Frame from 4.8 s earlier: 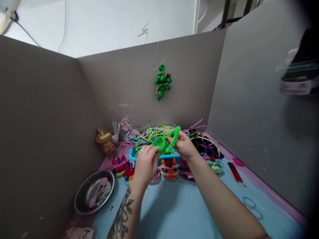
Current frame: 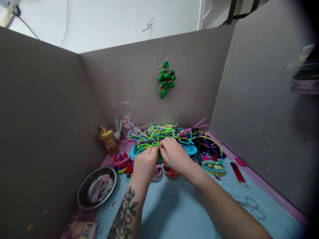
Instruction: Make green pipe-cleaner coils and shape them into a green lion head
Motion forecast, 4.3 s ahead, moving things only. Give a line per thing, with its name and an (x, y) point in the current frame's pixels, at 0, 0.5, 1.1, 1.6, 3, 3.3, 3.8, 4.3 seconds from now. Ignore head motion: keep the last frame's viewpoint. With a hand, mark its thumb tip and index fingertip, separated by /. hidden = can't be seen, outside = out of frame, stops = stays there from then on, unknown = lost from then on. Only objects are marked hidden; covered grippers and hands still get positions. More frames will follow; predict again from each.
green pipe-cleaner dome: (159, 154) (157, 150) (158, 159) (159, 161) (150, 147) (153, 146) (153, 143) (155, 146)
green coiled pipe-cleaner strip: (167, 168) (168, 168) hidden hidden hidden (167, 166) (172, 167) (172, 160)
left hand: (156, 153)/(158, 151) (153, 148)/(155, 149) (154, 150)/(159, 149) (155, 151)/(156, 154) (155, 152)/(156, 147) (156, 151)/(157, 148) (157, 151)/(160, 152) (149, 143)/(150, 140)
right hand: (161, 147)/(160, 150) (161, 147)/(159, 149) (160, 147)/(159, 148) (159, 150)/(157, 152) (163, 148)/(161, 150) (163, 148)/(162, 149) (161, 149)/(161, 153) (164, 141)/(163, 136)

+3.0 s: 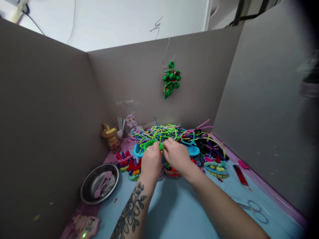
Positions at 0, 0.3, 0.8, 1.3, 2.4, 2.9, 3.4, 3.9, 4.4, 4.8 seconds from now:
green pipe-cleaner dome: (154, 145) (157, 145) (157, 141) (158, 145) (155, 141) (163, 144) (159, 145) (160, 141) (166, 176) (174, 182)
green coiled pipe-cleaner strip: hidden (169, 165) (175, 166) (175, 159) (175, 140) (167, 137) (159, 141) (184, 136) (191, 183) (184, 171)
left hand: (158, 151)/(159, 146) (159, 150)/(160, 147) (160, 150)/(163, 151) (152, 142)/(153, 139) (152, 145)/(149, 140) (162, 145)/(158, 140) (154, 141)/(154, 140) (155, 144)/(150, 136) (155, 175)/(156, 164) (176, 190)/(164, 174)
right hand: (166, 147)/(164, 149) (166, 147)/(165, 148) (164, 148)/(164, 152) (168, 140)/(167, 135) (180, 137)/(187, 124) (171, 138)/(168, 124) (163, 145)/(157, 137) (185, 130)/(186, 132) (190, 173)/(191, 173) (190, 180)/(189, 179)

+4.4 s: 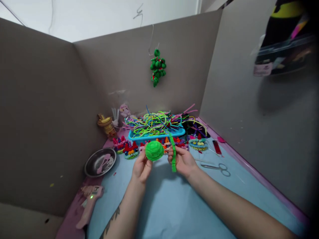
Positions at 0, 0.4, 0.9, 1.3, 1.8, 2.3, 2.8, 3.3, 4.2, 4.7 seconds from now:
green pipe-cleaner dome: (154, 151) (161, 154) (161, 160) stops
green coiled pipe-cleaner strip: (173, 153) (168, 145) (160, 156) stops
left hand: (146, 151)/(146, 143) (161, 158)/(153, 150) (167, 161)/(158, 154) (167, 162)/(157, 156) (168, 163)/(158, 156) (161, 158)/(153, 154) (159, 157)/(155, 153) (157, 156)/(155, 154) (154, 158)/(155, 153) (154, 158)/(155, 152)
right hand: (173, 147)/(173, 146) (171, 150)/(171, 151) (170, 158)/(163, 156) (171, 159)/(166, 161) (171, 160)/(167, 159) (175, 154)/(170, 151) (170, 159)/(168, 156) (168, 162)/(168, 157) (168, 161)/(169, 155) (167, 158)/(171, 155)

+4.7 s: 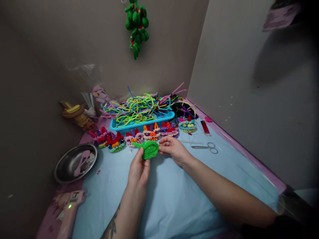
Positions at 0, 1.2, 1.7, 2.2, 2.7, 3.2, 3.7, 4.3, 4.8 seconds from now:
green coiled pipe-cleaner strip: (148, 144) (147, 143) (147, 141) (148, 142) (148, 142) (147, 143) (148, 151) stops
left hand: (142, 149)/(143, 142) (142, 148)/(141, 139) (140, 150)/(141, 140) (142, 149)/(141, 141) (142, 148)/(141, 142) (142, 150)/(140, 144) (143, 151)/(141, 145) (145, 151)/(144, 146) (144, 152)/(141, 150)
right hand: (157, 148)/(160, 143) (158, 145)/(160, 143) (159, 145)/(160, 144) (159, 143)/(161, 142) (159, 144)/(160, 143) (158, 145)/(157, 141) (161, 147)/(160, 140) (162, 147)/(159, 142) (163, 149)/(159, 141)

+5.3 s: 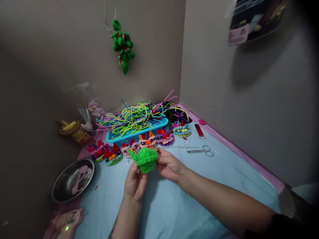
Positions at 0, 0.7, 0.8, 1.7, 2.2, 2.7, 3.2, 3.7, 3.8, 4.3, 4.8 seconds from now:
green pipe-cleaner dome: (146, 160) (144, 163) (142, 165) (145, 167) (144, 166) (144, 164) (145, 166) (147, 161) (147, 160) (141, 162) (149, 164)
green coiled pipe-cleaner strip: (144, 161) (141, 176) (140, 179) (142, 180) (143, 180) (142, 177) (143, 179) (146, 171) (146, 171) (147, 163) (153, 158)
left hand: (139, 163)/(136, 157) (133, 172)/(134, 163) unknown
right hand: (155, 156)/(156, 150) (155, 167)/(153, 156) (154, 169)/(154, 158) (159, 169)/(162, 157) (156, 168)/(156, 160) (157, 168)/(157, 158) (158, 169)/(159, 158) (159, 159)/(161, 152) (158, 159)/(160, 153) (156, 152)/(158, 149) (154, 159)/(154, 152)

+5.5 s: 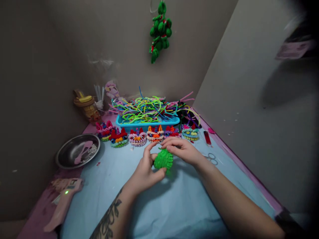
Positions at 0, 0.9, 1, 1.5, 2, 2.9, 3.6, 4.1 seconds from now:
green pipe-cleaner dome: (162, 161) (166, 172) (167, 174) (164, 166) (164, 167) (159, 154) (166, 164) (167, 177)
green coiled pipe-cleaner strip: (169, 162) (176, 174) (177, 176) (171, 170) (173, 168) (169, 158) (174, 167) (177, 180)
left hand: (167, 170)/(158, 144) (166, 185)/(164, 155) (165, 186)/(165, 156) (164, 175)/(161, 151) (166, 176)/(167, 161) (160, 165)/(161, 155) (163, 176)/(170, 168) (166, 189)/(170, 178)
right hand: (166, 147)/(162, 149) (178, 160)/(172, 158) (180, 162)/(173, 160) (177, 157)/(170, 155) (174, 155)/(168, 155) (177, 149)/(174, 147) (177, 152)/(173, 155) (181, 168)/(177, 163)

